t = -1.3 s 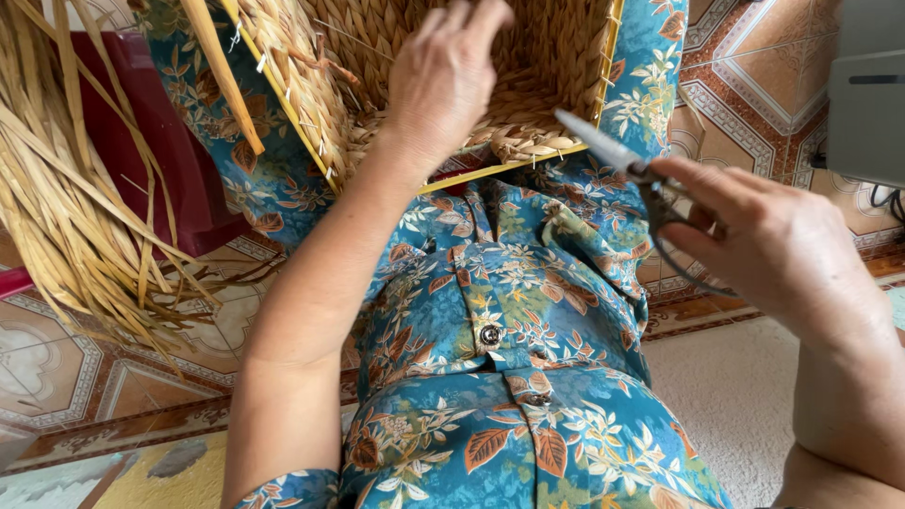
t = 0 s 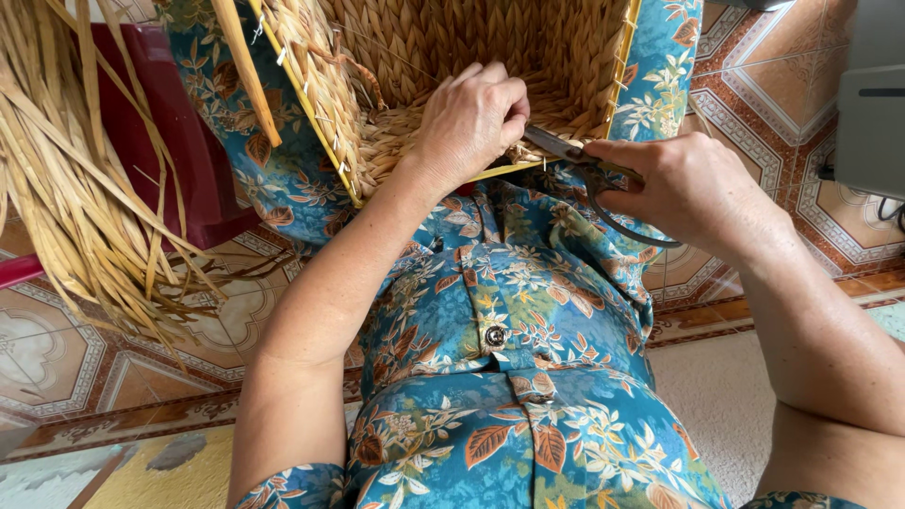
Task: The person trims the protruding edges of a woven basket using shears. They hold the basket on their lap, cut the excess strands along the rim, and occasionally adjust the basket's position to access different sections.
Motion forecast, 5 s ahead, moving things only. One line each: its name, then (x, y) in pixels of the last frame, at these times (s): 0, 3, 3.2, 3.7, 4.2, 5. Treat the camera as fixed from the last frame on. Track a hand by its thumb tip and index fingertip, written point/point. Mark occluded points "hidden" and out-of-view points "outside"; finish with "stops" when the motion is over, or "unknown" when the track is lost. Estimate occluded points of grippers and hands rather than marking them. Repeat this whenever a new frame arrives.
metal shears: (588, 164) (701, 152) (695, 128) (677, 108) (673, 110) (636, 80)
woven basket with yellow wire rim: (445, 64) (368, 3) (386, 21) stops
left hand: (514, 102)/(509, 105) outside (611, 20)/(619, 1) (613, 42)/(605, 34) outside (579, 18)/(570, 11)
right hand: (599, 203)/(593, 147) (694, 206)/(718, 134) (696, 191)/(713, 122) (671, 168)/(690, 102) (672, 171)/(686, 95) (627, 134)/(643, 68)

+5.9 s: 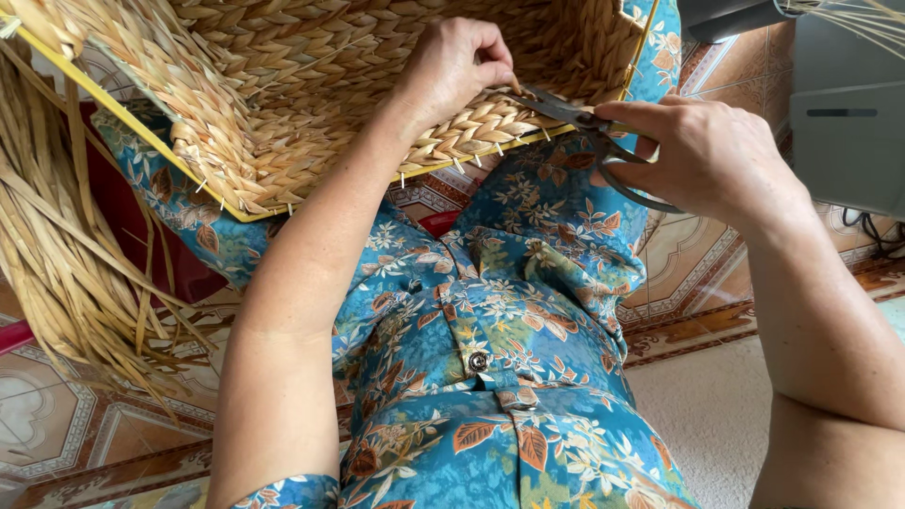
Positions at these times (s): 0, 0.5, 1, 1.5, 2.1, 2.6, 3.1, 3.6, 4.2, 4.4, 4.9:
metal shears: (591, 124) (578, 124) (576, 117) (551, 118) (536, 99) (531, 99) (500, 101) (573, 96) (582, 109) (564, 138) (496, 152)
left hand: (511, 71)/(506, 68) (488, 26)/(486, 24) (474, 77)/(467, 77) (487, 50)/(478, 54) (456, 62)/(451, 53) (461, 71)/(457, 66) (451, 54)/(447, 50) (450, 81)/(448, 81) (451, 73)/(451, 67) (432, 100)/(434, 92) (422, 126)/(418, 116)
right hand: (603, 172)/(603, 107) (593, 164)/(585, 106) (579, 170)/(584, 96) (560, 157)/(550, 107) (545, 150)/(545, 81) (540, 140)/(536, 84) (510, 132)/(498, 88) (585, 128)/(581, 78) (594, 147)/(590, 93) (583, 182)/(571, 119) (525, 192)/(503, 137)

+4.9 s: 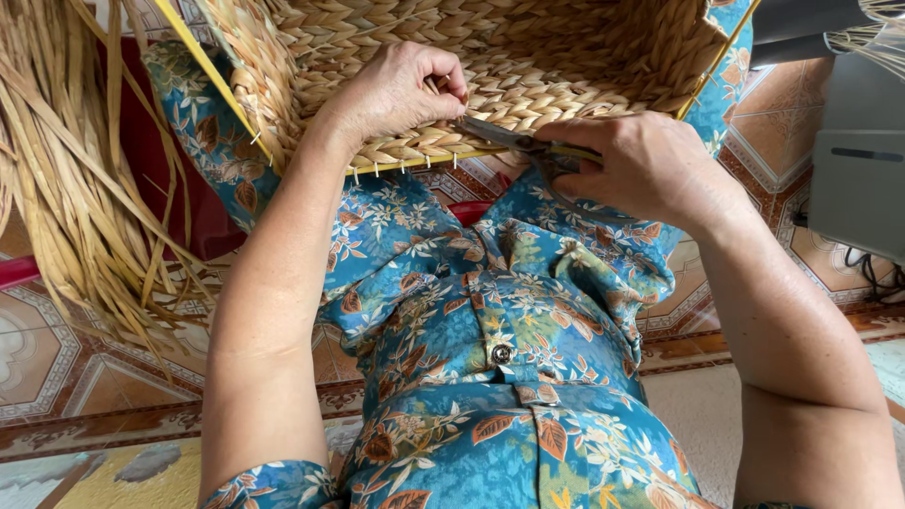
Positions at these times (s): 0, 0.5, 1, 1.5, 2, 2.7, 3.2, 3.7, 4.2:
metal shears: (533, 146) (577, 149) (585, 167) (576, 169) (537, 140) (517, 138) (500, 145) (492, 141) (589, 94)
left hand: (458, 110)/(456, 99) (456, 82)/(451, 71) (498, 125)/(489, 123) (461, 74)/(451, 80) (421, 111)/(414, 113) (426, 109)/(419, 104) (430, 107)/(422, 106) (425, 106)/(420, 103) (357, 43)/(360, 46)
right hand: (557, 189)/(542, 131) (596, 203)/(590, 139) (607, 225)/(594, 154) (596, 227)/(584, 161) (559, 191)/(548, 118) (532, 184)/(518, 121) (522, 184)/(503, 130) (509, 181)/(498, 127) (575, 154)/(592, 83)

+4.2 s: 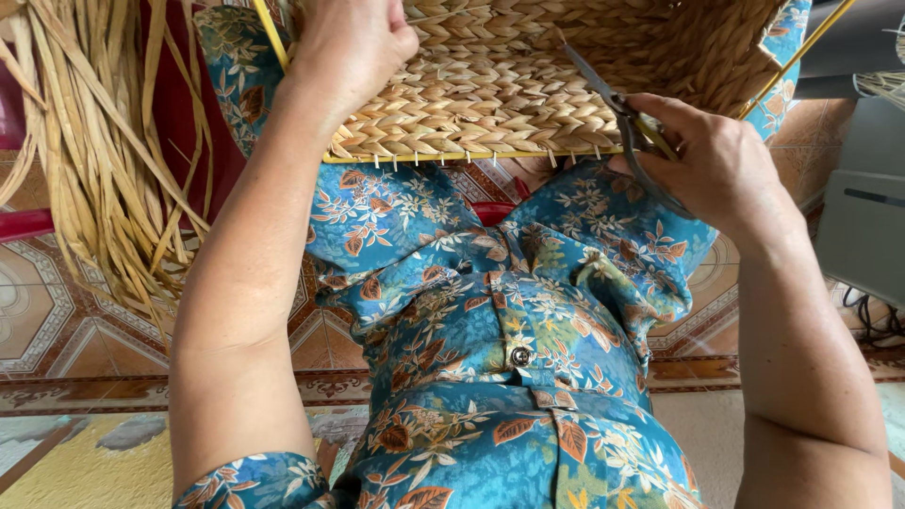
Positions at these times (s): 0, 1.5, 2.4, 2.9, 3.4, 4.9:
metal shears: (624, 109) (529, 87) (469, 91) (552, 86) (488, 95) (474, 100)
left hand: (397, 36)/(399, 39) (405, 36)/(408, 18) (409, 9)/outside (398, 46)/(401, 29) (393, 53)/(399, 32) (391, 71)/(395, 51)
right hand: (604, 166)/(627, 98) (535, 123)/(534, 74) (489, 120)/(475, 77) (562, 123)/(561, 70) (504, 131)/(492, 81) (485, 146)/(476, 89)

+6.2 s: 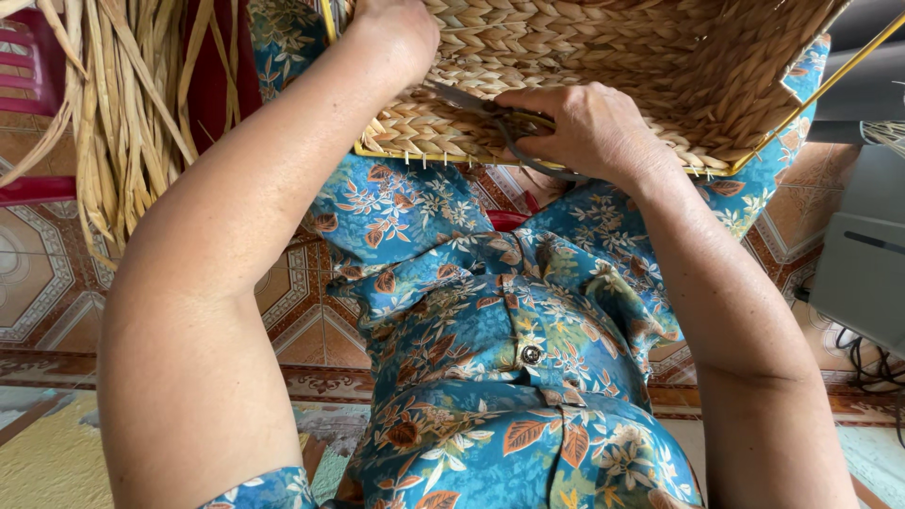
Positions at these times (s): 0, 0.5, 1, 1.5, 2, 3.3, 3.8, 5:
metal shears: (496, 110) (500, 139) (479, 135) (458, 134) (577, 147) (648, 174) (620, 148) (622, 156)
left hand: (419, 70)/(418, 52) (399, 103)/(401, 78) (387, 101)/(396, 78) (385, 104)/(397, 79) (425, 85)/(422, 82) (540, 103)/(546, 90) (534, 77)/(540, 80) (360, 88)/(372, 88)
right hand: (513, 149)/(505, 95) (525, 179)/(507, 121) (501, 170)/(482, 116) (481, 168)/(459, 117) (578, 197)/(585, 126) (646, 226)/(662, 165) (633, 191)/(635, 134) (637, 196)/(634, 143)

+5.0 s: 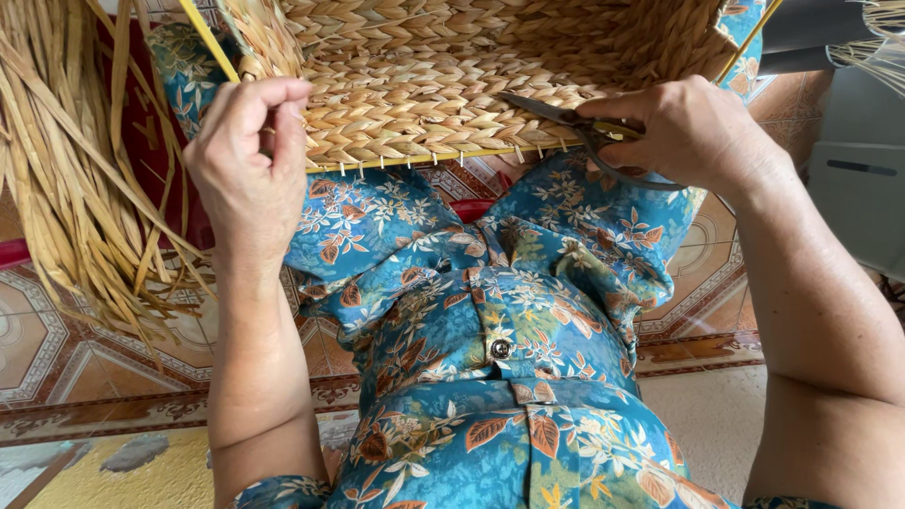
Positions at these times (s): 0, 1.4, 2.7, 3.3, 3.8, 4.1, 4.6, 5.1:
metal shears: (578, 122) (561, 136) (741, 144) (759, 49) (566, 177) (511, 199) (555, 211) (663, 261)
woven basket with yellow wire rim: (484, 59) (484, 59) (484, 59) (467, 30) (490, 40) (496, 41) (497, 36) (478, 50)
left hand: (285, 97)/(297, 95) (460, 101)/(455, 105) (164, 80)/(145, 59) (220, 2)/outside unknown
right hand: (600, 161)/(589, 105) (578, 185)/(565, 118) (699, 139)/(720, 81) (759, 31)/outside (582, 153)/(569, 168) (532, 175)/(507, 162) (553, 202)/(532, 179) (639, 285)/(646, 232)

